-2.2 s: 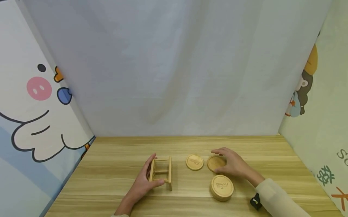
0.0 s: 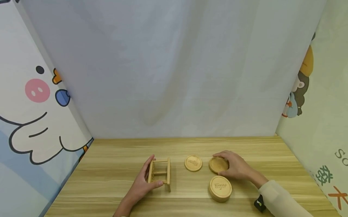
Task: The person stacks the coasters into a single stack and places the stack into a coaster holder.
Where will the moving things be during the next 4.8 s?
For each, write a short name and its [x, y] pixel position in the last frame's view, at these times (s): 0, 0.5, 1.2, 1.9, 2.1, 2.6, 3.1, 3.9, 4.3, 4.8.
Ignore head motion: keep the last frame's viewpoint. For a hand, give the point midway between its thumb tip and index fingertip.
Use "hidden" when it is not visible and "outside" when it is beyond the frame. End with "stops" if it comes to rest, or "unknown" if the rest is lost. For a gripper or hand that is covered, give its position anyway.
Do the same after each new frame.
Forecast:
plain round wooden coaster: [219, 165] [221, 163] [222, 164] [223, 168] [223, 169] [222, 174] [222, 178] [223, 183] stops
right hand: [211, 161] [213, 159] [213, 160] [214, 164] [214, 165] [212, 170] [213, 174] [214, 179] [213, 180] [213, 182]

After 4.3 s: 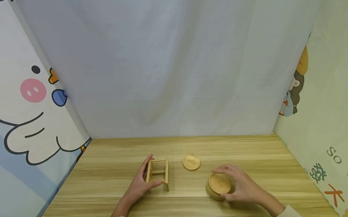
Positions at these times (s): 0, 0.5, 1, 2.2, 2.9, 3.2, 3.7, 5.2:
right hand: [211, 179] [211, 180] [211, 179] [209, 179] [204, 175] [201, 171] [194, 166] [187, 157]

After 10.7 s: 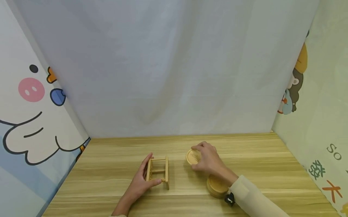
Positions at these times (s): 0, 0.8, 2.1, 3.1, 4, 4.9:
engraved round wooden coaster: [195, 157] [198, 159] [206, 167] [214, 172] [218, 178] [219, 179]
right hand: [189, 154] [192, 156] [199, 162] [206, 167] [209, 173] [210, 175]

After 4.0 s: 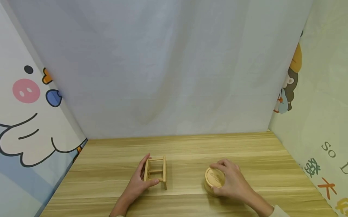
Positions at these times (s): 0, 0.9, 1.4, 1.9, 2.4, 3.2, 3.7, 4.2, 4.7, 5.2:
left hand: [153, 162] [153, 162] [153, 162] [153, 162] [153, 162] [153, 160] [158, 155] [182, 163] [197, 170] [203, 173]
right hand: [206, 173] [207, 175] [207, 174] [209, 177] [211, 181] stops

